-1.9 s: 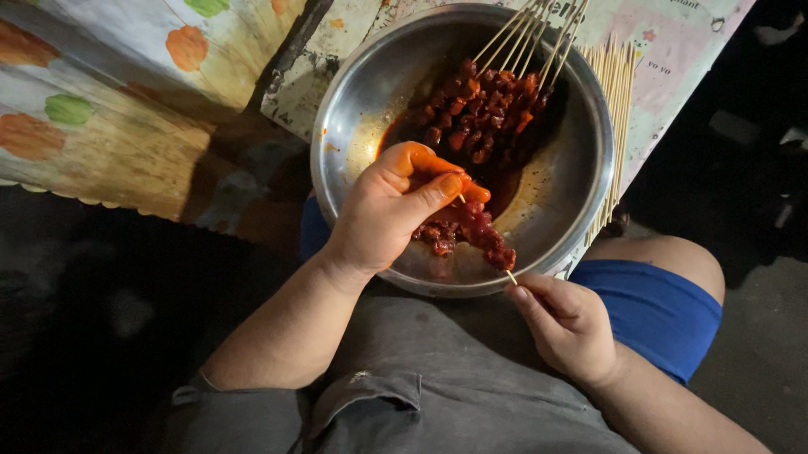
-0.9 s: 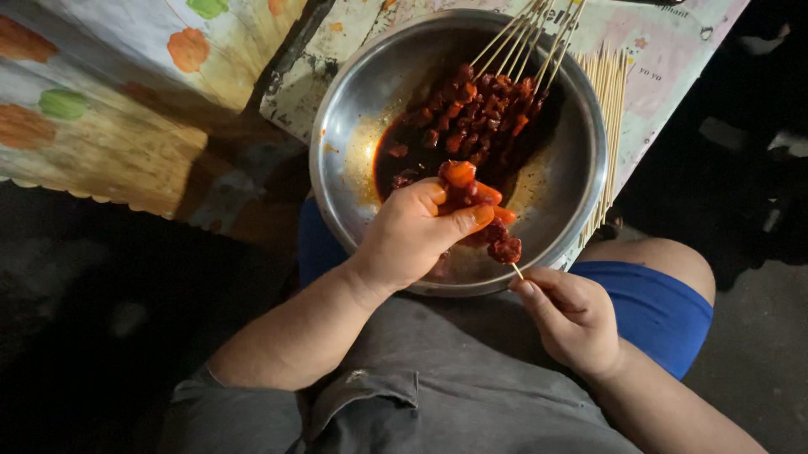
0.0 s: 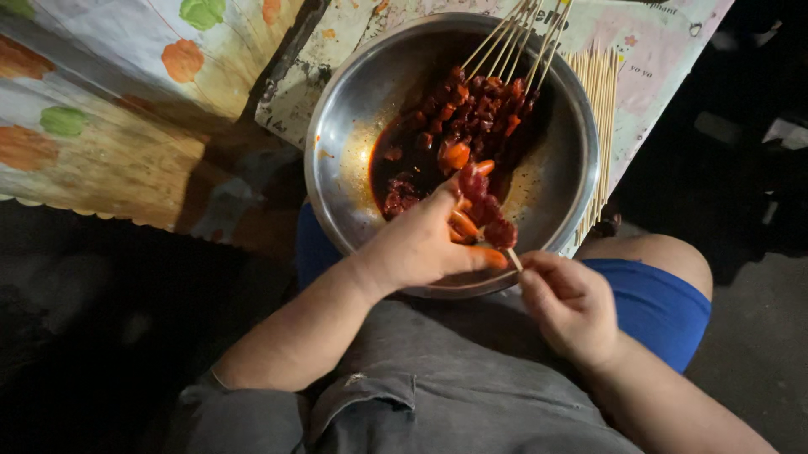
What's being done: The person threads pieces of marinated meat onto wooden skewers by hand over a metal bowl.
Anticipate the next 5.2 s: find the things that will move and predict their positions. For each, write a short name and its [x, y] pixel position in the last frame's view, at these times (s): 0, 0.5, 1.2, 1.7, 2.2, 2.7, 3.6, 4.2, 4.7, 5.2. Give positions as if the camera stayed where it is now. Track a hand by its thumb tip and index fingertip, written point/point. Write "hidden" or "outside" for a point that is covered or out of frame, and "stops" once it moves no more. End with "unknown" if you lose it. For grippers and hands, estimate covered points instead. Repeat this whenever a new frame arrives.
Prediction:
wooden skewer loaded with meat: [487, 212] [537, 116] stops
wooden skewer: hidden hidden hidden [634, 102] [624, 126] [654, 86] [614, 239] [489, 215] [477, 223] [478, 231]
red marinated meat chunk: hidden hidden hidden hidden hidden hidden [424, 145] [431, 154] [433, 164] [437, 185]
left hand: [492, 262]/[485, 178] [434, 233]/[432, 196] [443, 241]/[428, 214] [444, 239]/[439, 197] [441, 243]/[428, 212] [406, 190]/[408, 185] [418, 150]/[416, 142] [416, 139]/[435, 130] [427, 153]/[439, 139] [437, 176]/[445, 161]
right hand: [527, 276]/[515, 263] [625, 108]/[611, 111] [600, 144]/[606, 141] [594, 141]/[604, 144] [639, 137]/[641, 146] [642, 127]/[639, 128] [636, 289]/[609, 283] [521, 279]/[514, 272] [515, 287]/[507, 276] [515, 288]/[511, 276]

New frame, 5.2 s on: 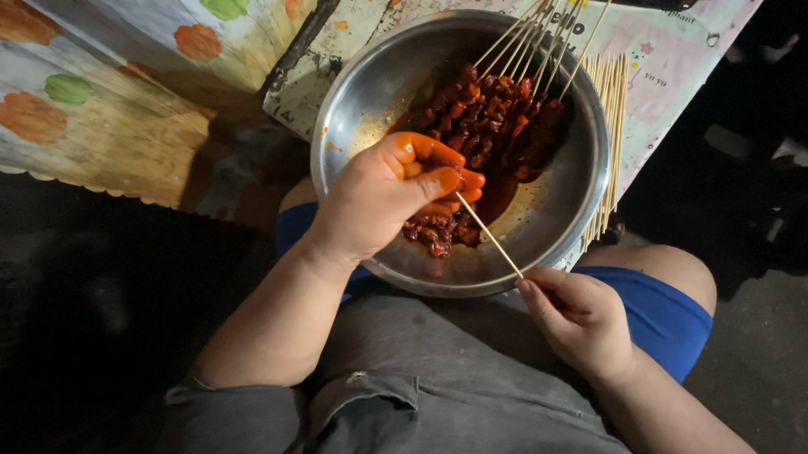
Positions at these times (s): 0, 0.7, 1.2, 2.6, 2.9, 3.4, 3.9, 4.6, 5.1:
wooden skewer: [487, 232] [485, 235] [486, 229] [482, 216] [480, 213] [479, 209] [479, 182] [523, 165] [518, 177]
red marinated meat chunk: [452, 184] [466, 202] [493, 236] [472, 192] [470, 191] [470, 186] [477, 174] [523, 165] [518, 177]
left hand: [452, 175]/[461, 160] [470, 196]/[479, 188] [500, 239]/[507, 227] [458, 183]/[469, 169] [456, 182]/[465, 168] [450, 177]/[460, 163] [466, 169]/[476, 144] [448, 204]/[444, 198] [431, 178]/[445, 164]
right hand: [523, 291]/[520, 279] [517, 296]/[517, 286] [519, 289]/[518, 279] [671, 359]/[664, 298] [669, 351]/[655, 294] [648, 325]/[625, 276] [510, 244]/[512, 230] [543, 251]/[530, 242] [544, 257]/[533, 247]

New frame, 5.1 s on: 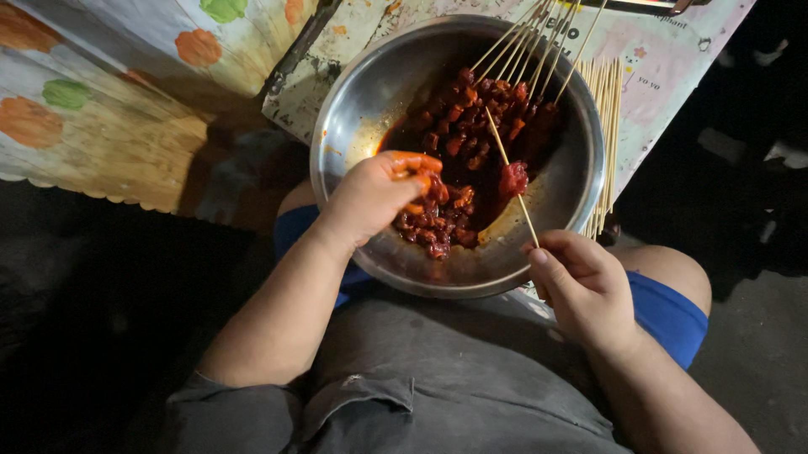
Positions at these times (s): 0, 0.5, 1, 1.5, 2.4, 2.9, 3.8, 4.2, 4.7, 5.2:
wooden skewer: [513, 179] [505, 186] [468, 210] [467, 211] [464, 211] [468, 210] [475, 211] [457, 220] [473, 211] [479, 218]
red marinated meat chunk: [513, 179] [505, 186] [471, 215] [471, 214] [467, 217] [473, 215] [477, 214] [462, 226] [474, 215] [482, 224]
orange marinated meat strip: [432, 185] [419, 166] [399, 142] [419, 149] [423, 160] [427, 164] [395, 138] [401, 142] [434, 155] [437, 166]
left hand: [428, 180]/[441, 167] [414, 155]/[427, 144] [401, 138]/[409, 120] [420, 149]/[425, 135] [408, 141]/[426, 132] [426, 168]/[442, 139] [398, 139]/[417, 137] [400, 132]/[417, 123] [422, 146]/[437, 136] [430, 167]/[448, 160]
right hand: [539, 258]/[528, 248] [533, 261]/[521, 252] [508, 277]/[503, 270] [503, 277]/[501, 268] [497, 278]/[501, 269] [504, 275]/[506, 267] [511, 278]/[508, 270] [499, 285]/[500, 277] [498, 277]/[500, 269] [506, 282]/[510, 272]

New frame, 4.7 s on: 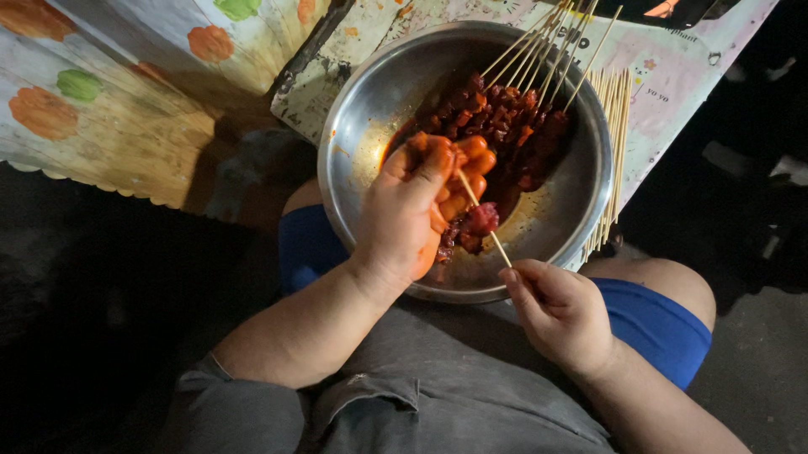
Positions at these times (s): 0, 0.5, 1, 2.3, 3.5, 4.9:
wooden skewer: [482, 214] [488, 222] [490, 214] [480, 220] [485, 224] [527, 181]
red marinated meat chunk: [484, 218] [492, 228] [494, 222] [485, 227] [491, 231] [529, 189]
orange marinated meat strip: [448, 158] [452, 169] [463, 182] [453, 183] [474, 198] [525, 168]
left hand: [437, 148]/[452, 139] [445, 169]/[462, 163] [457, 188]/[473, 181] [438, 157]/[466, 163] [447, 169]/[481, 175] [447, 210]/[448, 202]
right hand: [505, 281]/[507, 273] [514, 286]/[518, 277] [516, 280]/[518, 274] [509, 282]/[513, 275] [513, 285]/[518, 278] [547, 265]/[539, 258]

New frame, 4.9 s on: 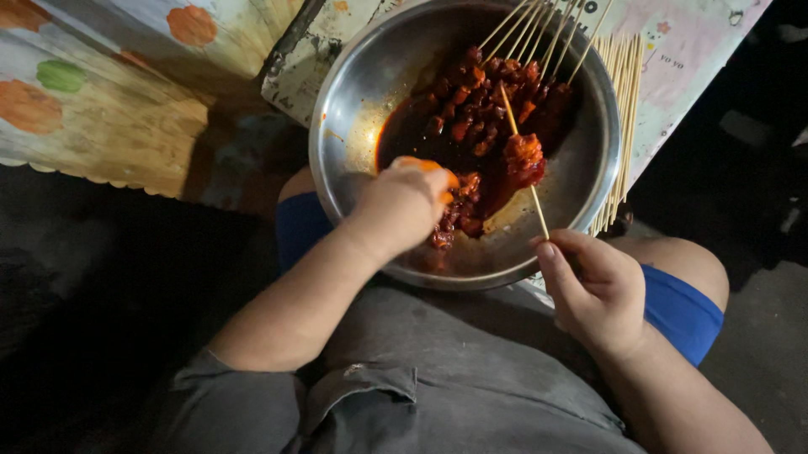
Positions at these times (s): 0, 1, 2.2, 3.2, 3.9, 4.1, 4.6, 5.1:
wooden skewer: [525, 164] [519, 177] [480, 202] [484, 203] [490, 188] [485, 187] [478, 196] [478, 193]
red marinated meat chunk: [528, 172] [522, 184] [486, 208] [492, 207] [503, 210] [497, 210] [493, 220] [493, 219]
orange marinated meat strip: [523, 150] [516, 164] [476, 193] [482, 191] [490, 184] [485, 179] [480, 196] [483, 202]
dark marinated meat chunk: hidden [427, 139] [429, 140] [455, 159] [470, 145] [466, 143] [462, 166] [463, 178]
left hand: [443, 196]/[444, 188] [420, 135]/[445, 128] [419, 124]/[437, 121] [446, 159]/[462, 131] [503, 198]/[515, 195] [494, 196]/[510, 183] [454, 163]/[482, 169] [487, 191]/[500, 163]
right hand: [547, 250]/[539, 244] [542, 256]/[532, 251] [512, 271]/[515, 260] [517, 269]/[515, 263] [516, 266]/[515, 256] [513, 264]/[511, 258] stops

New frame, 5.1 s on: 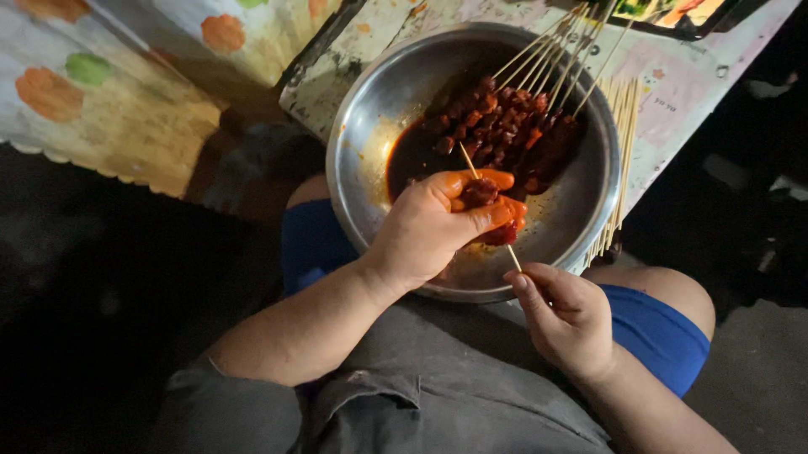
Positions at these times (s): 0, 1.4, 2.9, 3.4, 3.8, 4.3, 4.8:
wooden skewer: [491, 207] [530, 189] [526, 191] [528, 191] [528, 192] [506, 202] [483, 219]
red marinated meat chunk: [501, 233] [536, 217] [532, 218] [533, 217] [533, 218] [515, 225] [499, 240]
orange marinated meat strip: [495, 216] [533, 196] [527, 196] [529, 196] [529, 198] [509, 205] [488, 223]
dark marinated meat chunk: [480, 192] [526, 170] [520, 172] [522, 172] [522, 174] [500, 184] [474, 206]
marinated meat piece: hidden hidden [433, 208] [455, 179] [434, 171] [431, 138] [429, 147]
left hand: [504, 205]/[515, 180] [448, 183]/[448, 173] [434, 218]/[442, 200] [450, 183]/[463, 174] [445, 184]/[454, 160] [422, 130]/[446, 113] [434, 145]/[452, 125]
right hand: [516, 281]/[514, 276] [546, 270]/[535, 267] [545, 271]/[534, 266] [547, 273]/[536, 267] [548, 274]/[535, 267] [534, 275]/[526, 275] [520, 292]/[516, 278]

